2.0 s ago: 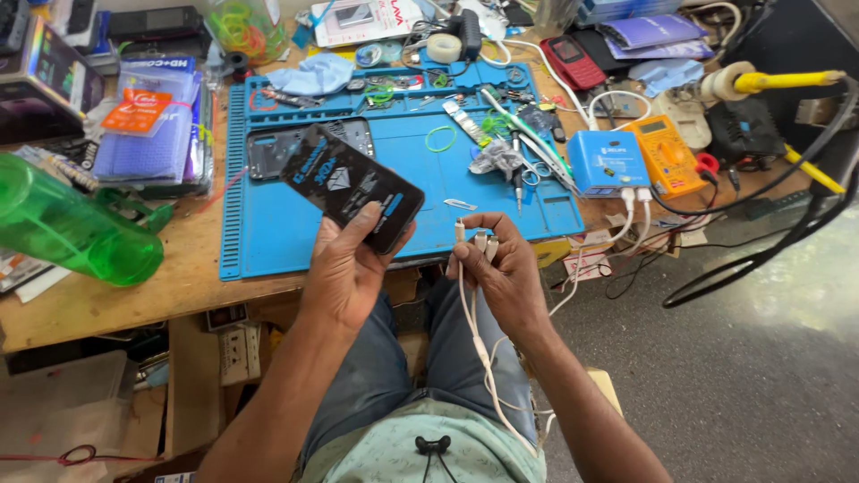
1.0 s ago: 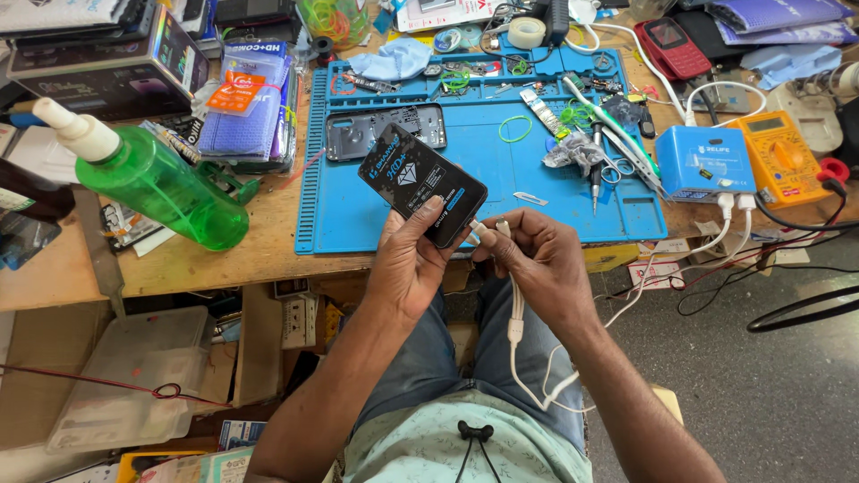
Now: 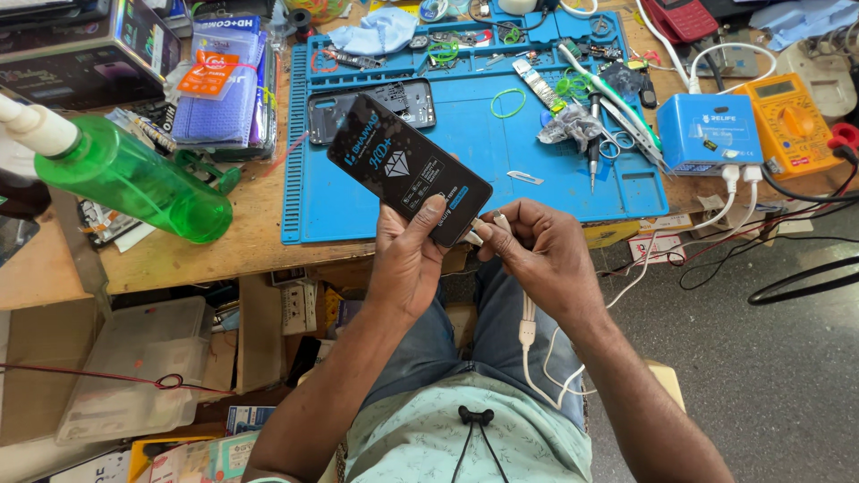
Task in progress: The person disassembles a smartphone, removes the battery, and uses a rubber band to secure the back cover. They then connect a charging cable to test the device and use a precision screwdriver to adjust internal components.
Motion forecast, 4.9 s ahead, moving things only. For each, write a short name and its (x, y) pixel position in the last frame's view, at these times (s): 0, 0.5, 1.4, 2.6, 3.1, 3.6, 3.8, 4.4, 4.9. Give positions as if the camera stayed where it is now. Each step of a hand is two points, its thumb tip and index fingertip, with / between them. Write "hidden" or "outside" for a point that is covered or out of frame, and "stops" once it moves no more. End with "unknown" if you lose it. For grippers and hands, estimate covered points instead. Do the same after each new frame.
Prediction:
black smartphone with open back: (409, 170) (433, 164) (464, 219) (514, 256) (512, 258) (503, 263) (506, 265) (484, 302) (488, 306)
white multi-head charging cable: (526, 331) (491, 326) (472, 346) (503, 412) (500, 413) (497, 416) (499, 418) (511, 442) (508, 448)
left hand: (436, 202)/(430, 177) (443, 196)/(454, 181) (455, 223)/(456, 203) (493, 307)/(497, 294) (492, 324)/(490, 293) (480, 320)/(485, 295) (477, 308)/(481, 296) (431, 266)/(438, 260) (426, 271)/(440, 264)
right hand: (483, 228)/(483, 231) (511, 227)/(512, 209) (478, 256)/(478, 235) (528, 298)/(526, 273) (533, 302)/(530, 276) (529, 305)/(523, 280) (531, 305)/(524, 281) (513, 329)/(506, 300) (514, 332)/(509, 307)

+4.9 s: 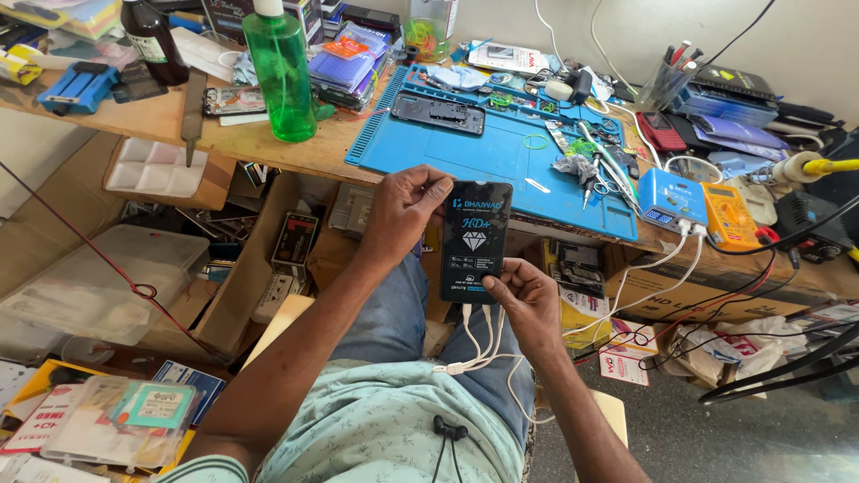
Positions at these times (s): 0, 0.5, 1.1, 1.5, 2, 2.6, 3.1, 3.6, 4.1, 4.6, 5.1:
black smartphone with open back: (475, 241) (477, 243) (473, 245) (481, 242) (477, 243) (473, 241) (482, 230) (489, 223) (464, 227) (446, 243) (469, 265)
white multi-head charging cable: (455, 368) (455, 369) (460, 371) (461, 370) (458, 373) (459, 368) (455, 361) (458, 356) (461, 343) (500, 340) (506, 368)
left hand: (449, 182)/(456, 189) (447, 185)/(458, 182) (447, 178)/(446, 178) (453, 188)/(460, 182) (447, 179)/(454, 182) (446, 177)/(447, 185) (459, 226)/(462, 204) (460, 233)/(459, 241) (444, 244)/(460, 216) (433, 238)/(459, 211) (462, 259)/(482, 241)
right hand: (485, 281)/(485, 266) (487, 281)/(485, 267) (485, 279)/(484, 266) (492, 281)/(490, 267) (488, 281)/(487, 268) (486, 279)/(484, 265) (492, 271)/(493, 258) (498, 262)/(497, 248) (471, 277)/(479, 255) (514, 262)/(516, 251) (500, 270)/(514, 238)

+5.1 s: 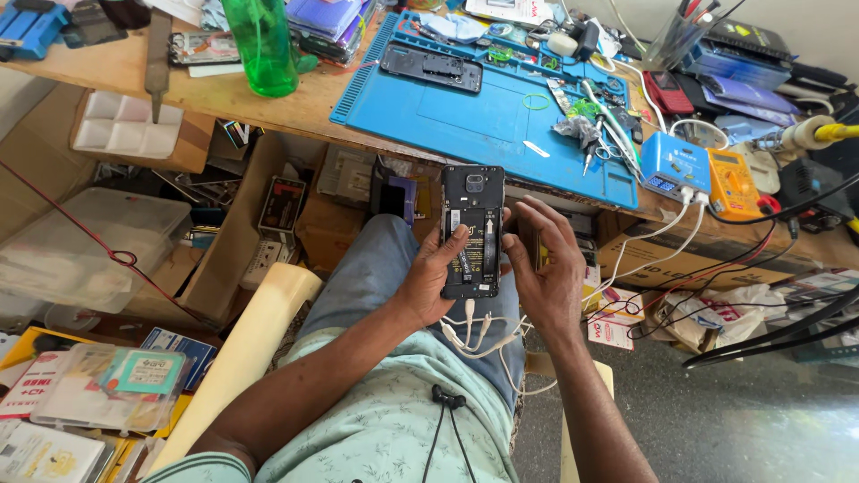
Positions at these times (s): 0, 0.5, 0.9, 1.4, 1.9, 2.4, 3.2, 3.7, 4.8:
black smartphone with open back: (471, 232) (480, 234) (485, 240) (518, 201) (468, 170) (440, 102) (444, 126) (439, 136) (444, 101)
white multi-head charging cable: (507, 341) (502, 352) (503, 356) (502, 336) (503, 262) (539, 214) (551, 135) (559, 160) (560, 146)
black and silver precision screwdriver: (591, 150) (591, 150) (591, 150) (591, 150) (591, 150) (591, 150) hidden hidden (589, 128)
left hand: (464, 226)/(486, 206) (463, 228)/(481, 214) (466, 226)/(485, 213) (473, 192)/(497, 178) (430, 123)/(443, 107) (402, 92)/(396, 64) (396, 147)/(400, 106) (392, 148)/(405, 104) (411, 102)/(424, 53)
right hand: (505, 238)/(521, 204) (488, 243)/(498, 201) (501, 237)/(514, 202) (540, 239)/(532, 225) (534, 178)/(508, 183) (580, 218)/(555, 225) (584, 120)/(567, 139) (618, 126)/(620, 124) (589, 115)/(592, 120)

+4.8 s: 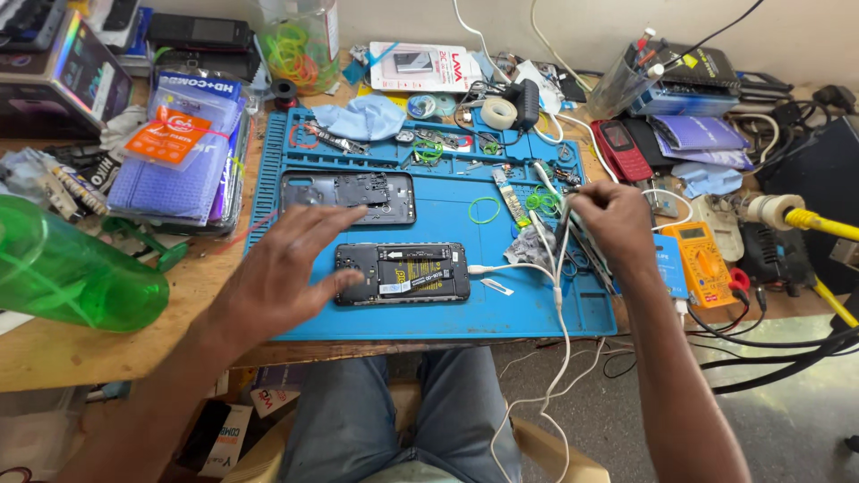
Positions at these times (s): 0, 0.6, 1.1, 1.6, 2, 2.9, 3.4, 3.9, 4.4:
black and silver precision screwdriver: (574, 221) (619, 205) (607, 221) (613, 195) (643, 193) (606, 240) (607, 240) (497, 258) (419, 281)
green and white toothbrush: (557, 199) (557, 199) (557, 199) (580, 171) (593, 172) stops
left hand: (357, 281)/(359, 210) (438, 239)/(458, 198) (427, 301)/(454, 240) (440, 264)/(452, 196) (492, 286)/(518, 231) (456, 239)/(465, 192) (401, 226)/(407, 173) (349, 318)/(334, 257) (346, 316)/(329, 271)
right hand: (572, 202)/(574, 198) (661, 189)/(647, 187) (589, 229)/(598, 218) (599, 211)/(599, 212) (658, 155)/(631, 169) (580, 230)/(586, 227) (580, 233)/(586, 228) (472, 260)/(506, 237) (393, 288)/(428, 255)

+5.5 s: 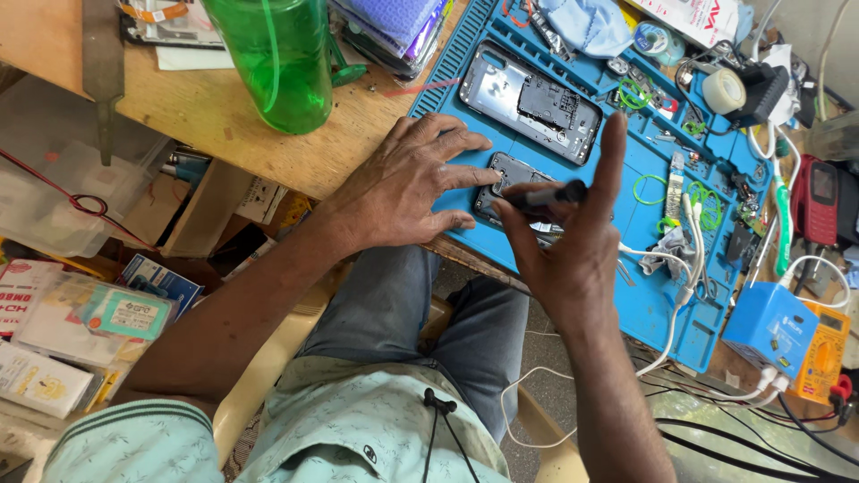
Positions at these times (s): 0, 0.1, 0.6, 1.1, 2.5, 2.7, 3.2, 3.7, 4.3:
black and silver precision screwdriver: (544, 197) (529, 190) (528, 182) (541, 188) (801, 289) (791, 284) (801, 287) (608, 177) (604, 175)
left hand: (469, 231)/(496, 181) (470, 230)/(495, 181) (468, 220)/(497, 187) (460, 212)/(500, 186) (483, 196)/(494, 169) (481, 192)/(493, 159) (488, 187)/(510, 151) (465, 195)/(500, 114) (464, 199)/(499, 115)
right hand: (505, 208)/(609, 141) (493, 200)/(571, 127) (502, 194)/(526, 141) (504, 184)/(536, 126) (778, 274)/outside (768, 269)/outside (797, 274)/outside (589, 176)/(692, 145) (584, 170)/(675, 140)

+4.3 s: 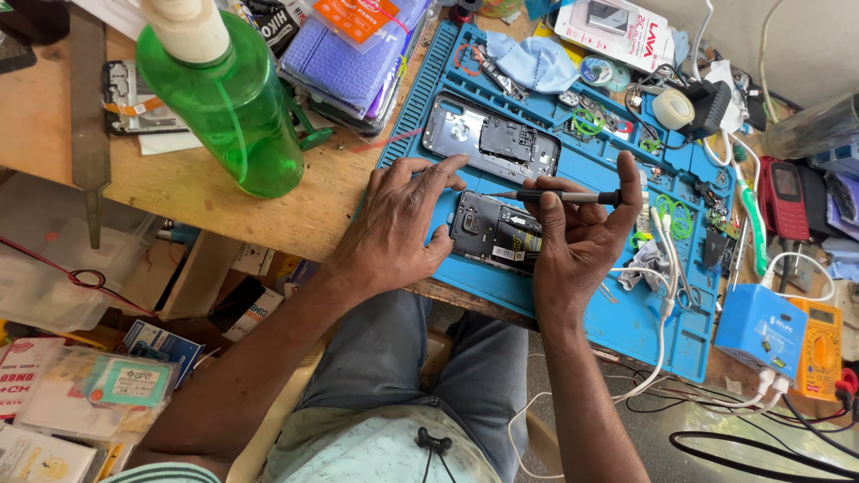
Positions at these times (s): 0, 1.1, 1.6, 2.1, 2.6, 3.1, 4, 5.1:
black and silver precision screwdriver: (566, 197) (558, 192) (556, 195) (515, 167) (519, 166) (518, 163) (798, 286) (781, 290)
left hand: (439, 231)/(460, 153) (444, 232)/(480, 160) (450, 236)/(476, 154) (469, 260)/(477, 157) (468, 256)/(475, 156) (469, 256)/(477, 156) (468, 254)/(488, 157) (453, 258)/(462, 151)
right hand: (547, 194)/(626, 159) (544, 192)/(622, 154) (537, 195)/(608, 161) (497, 171)/(524, 110) (503, 170)/(527, 110) (495, 169)/(513, 108) (800, 273)/outside (758, 283)/(858, 286)

